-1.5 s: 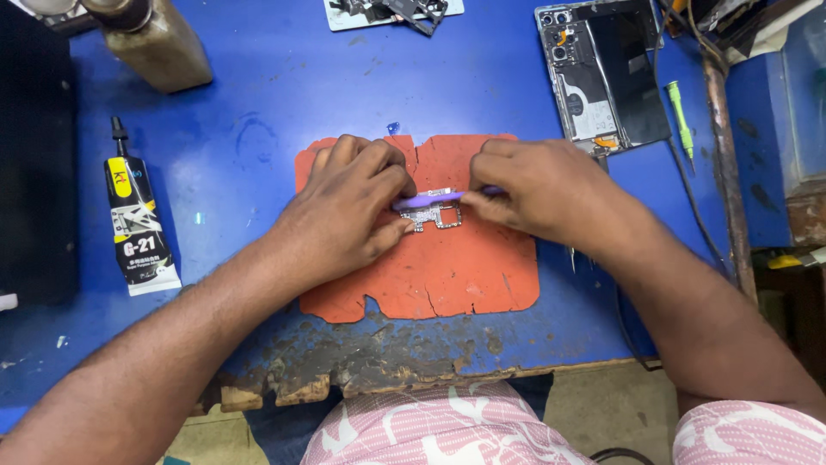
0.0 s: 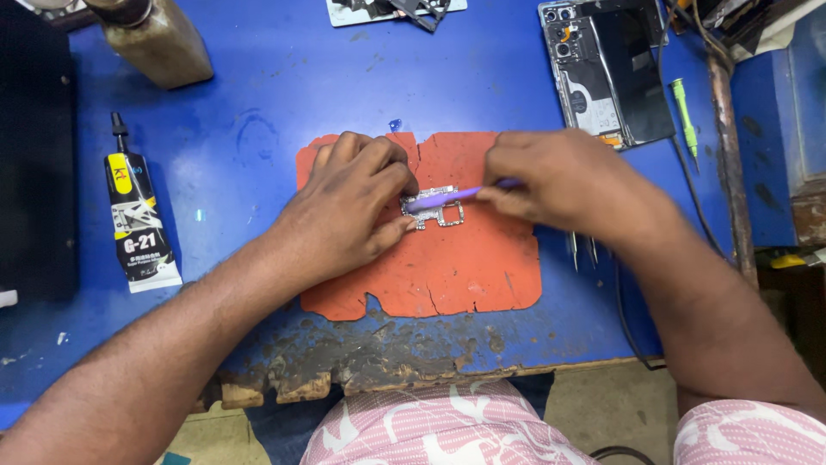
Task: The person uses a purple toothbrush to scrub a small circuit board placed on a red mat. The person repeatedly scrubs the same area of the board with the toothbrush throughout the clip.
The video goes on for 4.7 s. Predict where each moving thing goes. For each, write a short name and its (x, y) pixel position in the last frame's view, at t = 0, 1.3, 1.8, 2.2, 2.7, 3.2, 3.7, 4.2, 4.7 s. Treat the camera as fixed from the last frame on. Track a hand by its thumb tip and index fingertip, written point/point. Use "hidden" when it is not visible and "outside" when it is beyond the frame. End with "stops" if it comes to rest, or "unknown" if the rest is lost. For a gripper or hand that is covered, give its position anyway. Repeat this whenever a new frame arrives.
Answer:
purple toothbrush: (460, 195) (444, 200) (471, 190) (464, 193) (445, 205) (467, 194) (440, 207) (467, 195) (443, 206)

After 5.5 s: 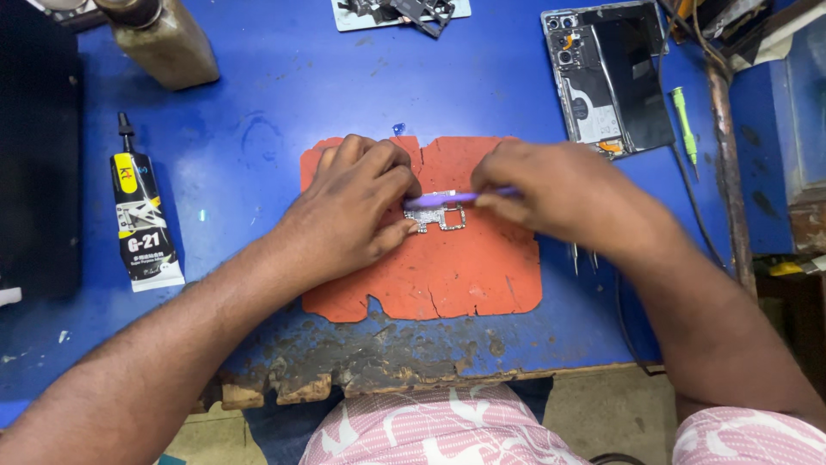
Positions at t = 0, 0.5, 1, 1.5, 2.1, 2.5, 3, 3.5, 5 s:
purple toothbrush: (458, 198) (456, 198) (452, 207) (467, 200) (466, 200) (472, 196) (444, 207) (457, 202) (443, 208)

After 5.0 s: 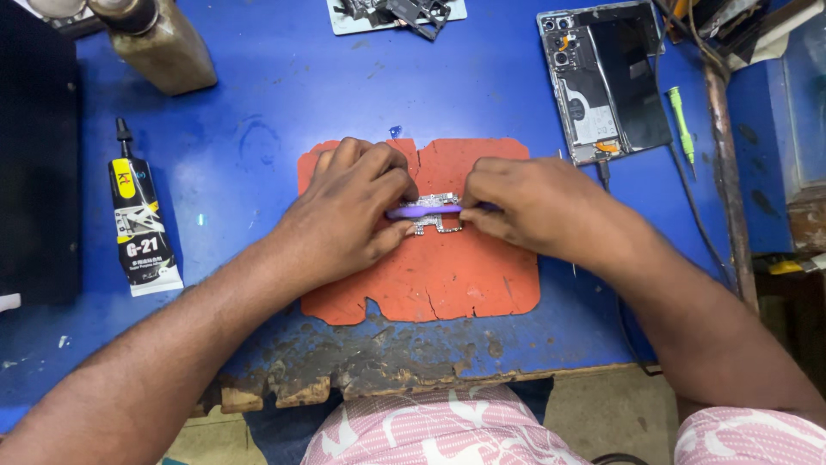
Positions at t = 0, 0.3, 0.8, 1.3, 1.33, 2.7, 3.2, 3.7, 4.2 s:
purple toothbrush: (440, 209) (444, 207) (461, 201) (454, 203) (449, 208) (447, 203) (463, 193) (458, 195) (443, 202)
right hand: (476, 214)/(489, 198) (479, 212)/(490, 195) (486, 214)/(496, 196) (491, 212)/(499, 196) (492, 213)/(501, 197) (485, 210)/(484, 195) (506, 206)/(500, 190) (494, 205)/(492, 191) (482, 218)/(478, 202)

